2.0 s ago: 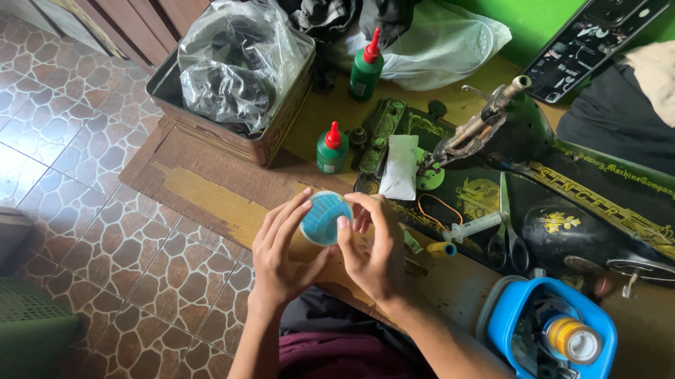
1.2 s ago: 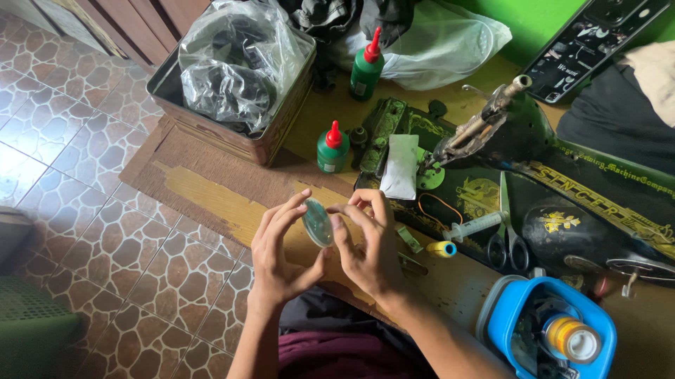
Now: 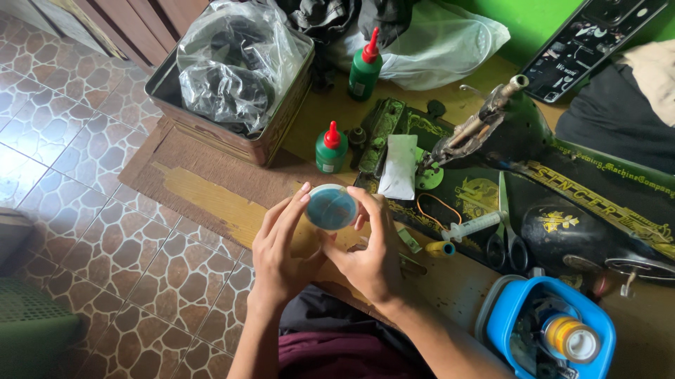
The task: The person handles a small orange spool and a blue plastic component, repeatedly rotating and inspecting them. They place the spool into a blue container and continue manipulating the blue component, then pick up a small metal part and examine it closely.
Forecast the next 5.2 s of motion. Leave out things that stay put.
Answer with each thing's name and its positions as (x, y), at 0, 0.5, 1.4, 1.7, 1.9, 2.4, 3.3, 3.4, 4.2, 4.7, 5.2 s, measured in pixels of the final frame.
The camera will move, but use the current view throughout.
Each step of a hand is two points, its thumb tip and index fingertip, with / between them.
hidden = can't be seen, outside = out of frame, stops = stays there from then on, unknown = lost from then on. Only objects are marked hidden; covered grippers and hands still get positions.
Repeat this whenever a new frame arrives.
round blue plastic needle case: (331, 207) (336, 208) (323, 220) (317, 228) (317, 228) (321, 222) (332, 229) (332, 228) (332, 215) (332, 214) (329, 221)
left hand: (328, 238)/(306, 193) (327, 244)/(314, 193) (326, 239)/(311, 194) (326, 236)/(318, 195) (326, 236)/(319, 198) (327, 238)/(319, 199) (334, 263)/(317, 202) (333, 260)/(316, 203) (326, 244)/(308, 199) (327, 244)/(310, 202) (332, 250)/(301, 204)
right hand: (320, 231)/(351, 188) (326, 232)/(350, 184) (312, 249)/(338, 191) (306, 258)/(326, 196) (304, 258)/(333, 193) (311, 253)/(333, 195) (341, 249)/(332, 198) (342, 247)/(331, 197) (356, 226)/(333, 209) (346, 226)/(352, 188) (330, 225)/(335, 193)

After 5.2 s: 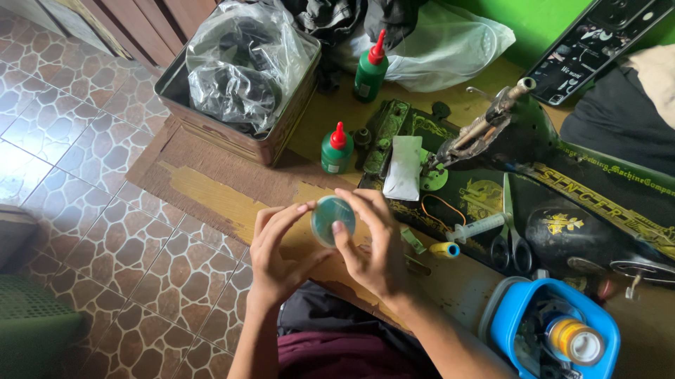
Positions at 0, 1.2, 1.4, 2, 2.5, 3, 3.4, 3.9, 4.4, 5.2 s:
round blue plastic needle case: (332, 221) (326, 224) (321, 231) (318, 238) (319, 231) (322, 232) (326, 233) (326, 233) (325, 234) (333, 238)
left hand: (335, 249)/(305, 204) (333, 247)/(299, 208) (334, 258)/(307, 207) (331, 260)/(309, 217) (330, 251)/(309, 216) (332, 251)/(314, 213) (334, 252)/(314, 208) (331, 254)/(316, 207) (328, 257)/(315, 216) (331, 261)/(321, 219)
right hand: (333, 224)/(339, 193) (326, 252)/(337, 194) (328, 255)/(326, 199) (328, 259)/(322, 212) (331, 246)/(322, 217) (335, 240)/(329, 226) (343, 228)/(340, 221) (345, 233)/(341, 227) (329, 255)/(325, 207) (327, 252)/(336, 222)

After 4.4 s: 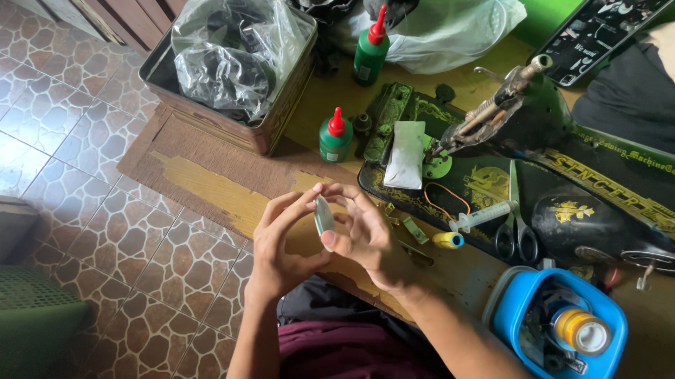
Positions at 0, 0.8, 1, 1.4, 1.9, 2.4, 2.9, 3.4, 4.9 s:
round blue plastic needle case: (324, 220) (332, 224) (334, 225) (350, 205) (347, 207) (332, 220) (323, 230) (318, 231) (338, 225)
left hand: (327, 244)/(314, 202) (330, 247)/(320, 205) (332, 247)/(322, 205) (332, 235)/(308, 195) (323, 232)/(318, 199) (306, 226)/(297, 220) (307, 229)/(295, 217) (311, 234)/(297, 227) (346, 250)/(329, 205)
right hand: (327, 242)/(323, 193) (326, 239)/(335, 208) (329, 238)/(331, 221) (351, 205)/(349, 199) (342, 209)/(340, 206) (326, 229)/(325, 222) (321, 241)/(320, 228) (320, 243)/(320, 230) (340, 213)/(340, 207)

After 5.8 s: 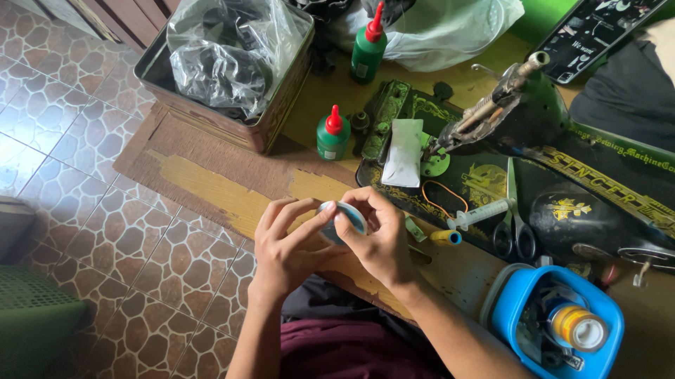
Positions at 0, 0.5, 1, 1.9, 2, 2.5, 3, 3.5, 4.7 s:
round blue plastic needle case: (342, 223) (336, 222) (328, 224) (317, 223) (316, 222) (309, 215) stops
left hand: (343, 244)/(331, 203) (342, 243)/(324, 202) (343, 250)/(316, 203) (338, 251)/(306, 201) (337, 250)/(304, 200) (336, 236)/(290, 196) (338, 239)/(293, 192) stops
right hand: (337, 215)/(340, 207) (335, 229)/(334, 207) (351, 224)/(330, 208) (332, 245)/(320, 213) (334, 245)/(320, 217) (328, 239)/(335, 229) (333, 233)/(326, 223) (332, 234)/(329, 229) (329, 229)/(333, 226)

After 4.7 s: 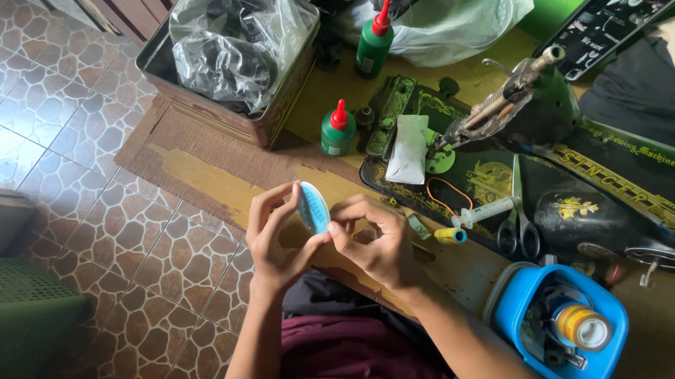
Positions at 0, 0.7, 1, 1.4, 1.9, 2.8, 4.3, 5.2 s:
left hand: (335, 232)/(298, 188) (336, 228)/(295, 194) (335, 229)/(295, 194) (335, 229)/(294, 193) (332, 228)/(287, 197) (333, 226)/(289, 195) (332, 224)/(289, 191) (327, 219)/(283, 188)

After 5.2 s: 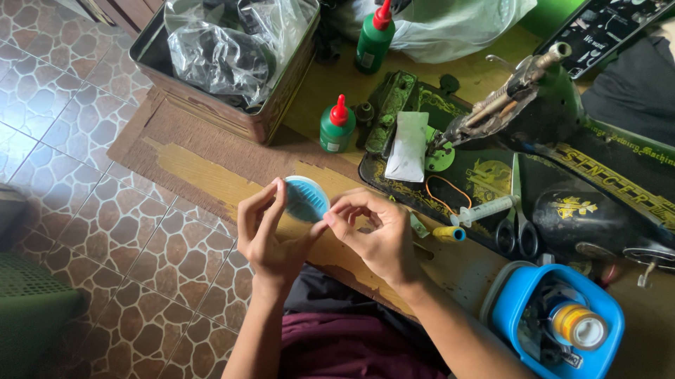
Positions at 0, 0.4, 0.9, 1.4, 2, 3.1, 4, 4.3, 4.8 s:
round blue plastic needle case: (306, 199) (309, 200) (308, 200) (308, 200) (305, 202) (314, 212) (349, 207) (349, 202) (345, 223)
left hand: (327, 214)/(282, 182) (328, 212)/(285, 184) (329, 214)/(284, 182) (331, 214)/(288, 187) (329, 212)/(288, 190) (335, 226)/(293, 198) (346, 230)/(317, 197) (340, 227)/(318, 191) (351, 240)/(323, 199)
right hand: (329, 220)/(332, 212) (333, 217)/(332, 211) (334, 217)/(333, 211) (333, 218)/(332, 212) (332, 218)/(331, 209) (342, 215)/(341, 206) (359, 192)/(359, 184) (361, 191)/(360, 181) (340, 218)/(335, 213)

